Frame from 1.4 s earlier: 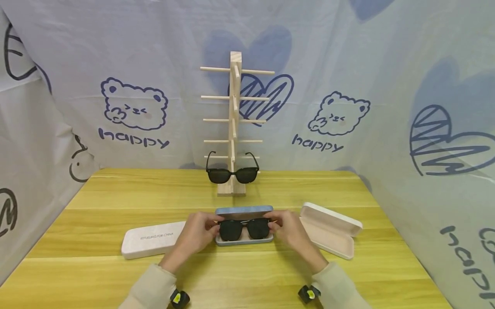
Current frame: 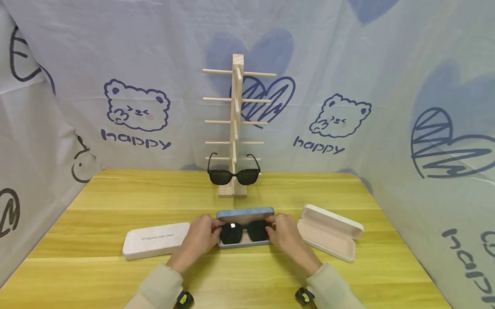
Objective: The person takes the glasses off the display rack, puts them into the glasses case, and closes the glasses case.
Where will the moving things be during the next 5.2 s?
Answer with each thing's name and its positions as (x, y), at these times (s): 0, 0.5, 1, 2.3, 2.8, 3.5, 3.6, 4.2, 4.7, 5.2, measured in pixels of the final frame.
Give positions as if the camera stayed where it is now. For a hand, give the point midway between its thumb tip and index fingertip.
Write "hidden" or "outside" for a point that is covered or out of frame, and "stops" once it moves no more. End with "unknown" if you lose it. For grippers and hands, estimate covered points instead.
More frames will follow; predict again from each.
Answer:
left hand: (223, 223) (223, 223) (220, 203) (222, 211) (223, 216) (222, 223) (221, 226) (221, 226) (208, 181) (212, 167)
right hand: (263, 220) (265, 224) (269, 207) (261, 211) (263, 215) (263, 221) (264, 223) (264, 223) (264, 190) (256, 168)

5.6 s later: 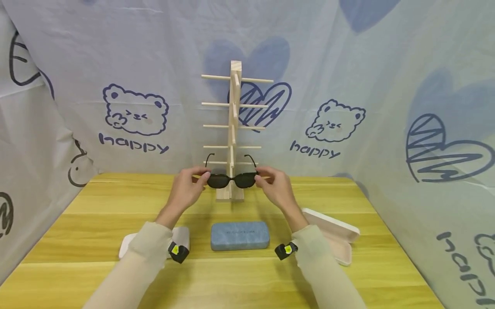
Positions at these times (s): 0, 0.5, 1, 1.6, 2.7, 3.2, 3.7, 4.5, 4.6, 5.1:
black sunglasses: (231, 180) (234, 189) (236, 202) (238, 205) (236, 204) (236, 207) stops
left hand: (211, 171) (213, 182) (208, 185) (211, 191) (210, 192) (211, 194) (216, 198) stops
right hand: (253, 172) (256, 175) (258, 186) (254, 194) (252, 198) stops

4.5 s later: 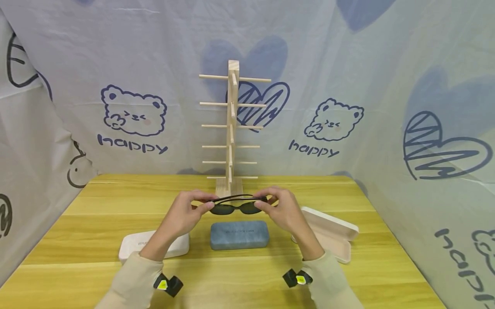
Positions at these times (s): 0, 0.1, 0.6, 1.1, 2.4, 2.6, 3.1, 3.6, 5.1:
black sunglasses: (237, 208) (237, 208) (236, 209) (237, 211) (269, 217) (273, 219) (293, 220) (313, 227) (322, 240)
left hand: (216, 199) (216, 200) (216, 201) (217, 203) (242, 204) (247, 203) (266, 204) (284, 210) (295, 222)
right hand: (251, 198) (251, 198) (252, 199) (252, 203) (286, 204) (291, 208) (310, 211) (329, 222) (336, 236)

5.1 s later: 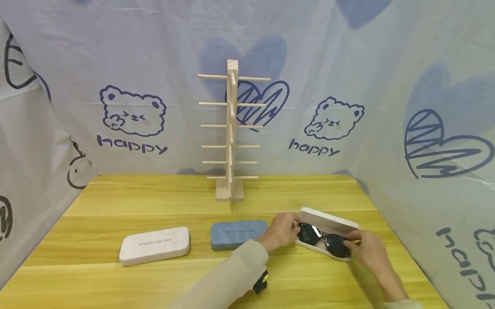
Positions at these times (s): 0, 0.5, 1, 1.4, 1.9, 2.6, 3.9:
left hand: (296, 221) (296, 223) (296, 224) (292, 223) (297, 203) (297, 207) (300, 219)
right hand: (337, 236) (336, 234) (336, 235) (337, 231) (347, 209) (341, 214) (338, 228)

